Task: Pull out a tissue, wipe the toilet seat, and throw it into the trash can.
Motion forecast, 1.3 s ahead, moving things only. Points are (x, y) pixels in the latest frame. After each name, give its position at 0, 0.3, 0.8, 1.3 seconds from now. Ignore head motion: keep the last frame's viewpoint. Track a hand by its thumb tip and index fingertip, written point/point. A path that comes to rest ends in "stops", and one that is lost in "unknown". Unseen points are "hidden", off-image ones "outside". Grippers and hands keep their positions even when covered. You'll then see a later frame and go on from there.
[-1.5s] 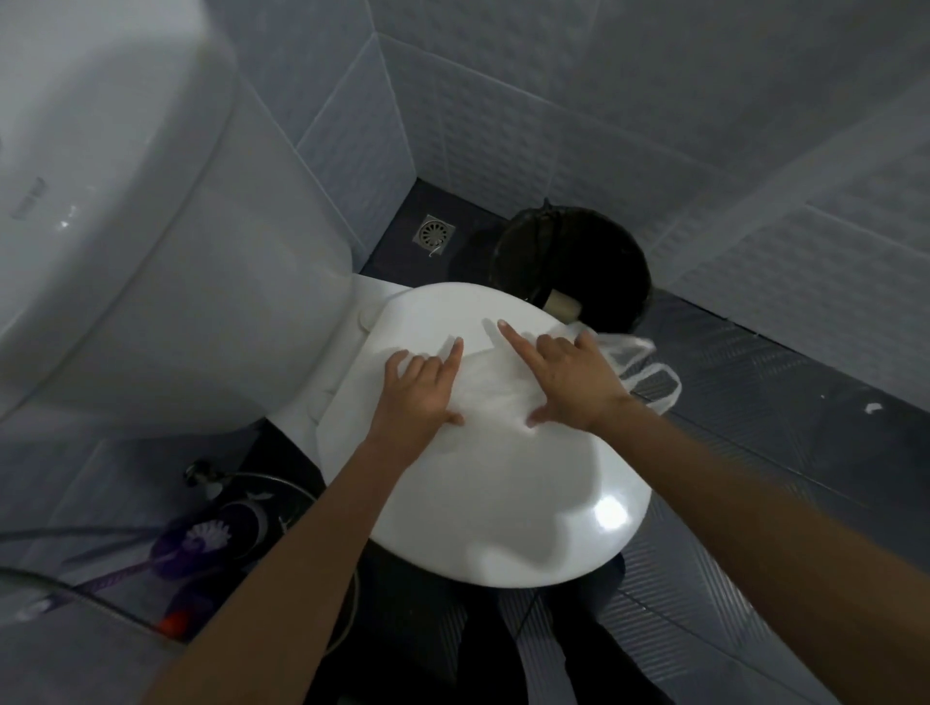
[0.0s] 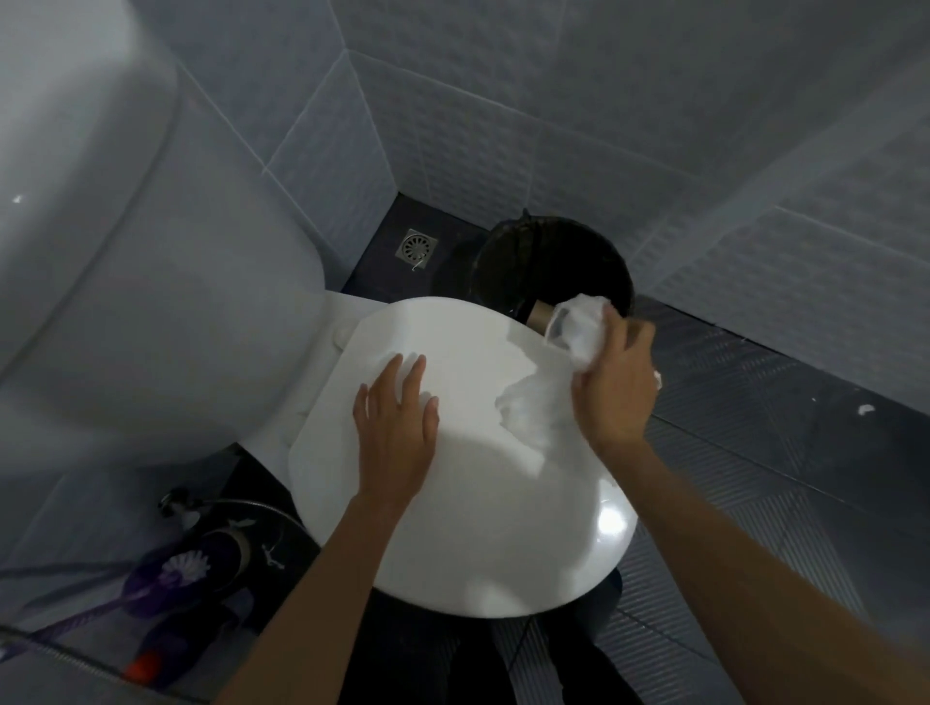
thin white plastic bag: (564, 366) (522, 415) (576, 300) (546, 286)
left hand: (427, 396)/(416, 362) (453, 358)/(444, 321) (468, 337)/(450, 303) (471, 338)/(449, 301)
right hand: (580, 359)/(607, 307) (512, 446)/(536, 384) (610, 274)/(605, 280) (557, 294)/(552, 307)

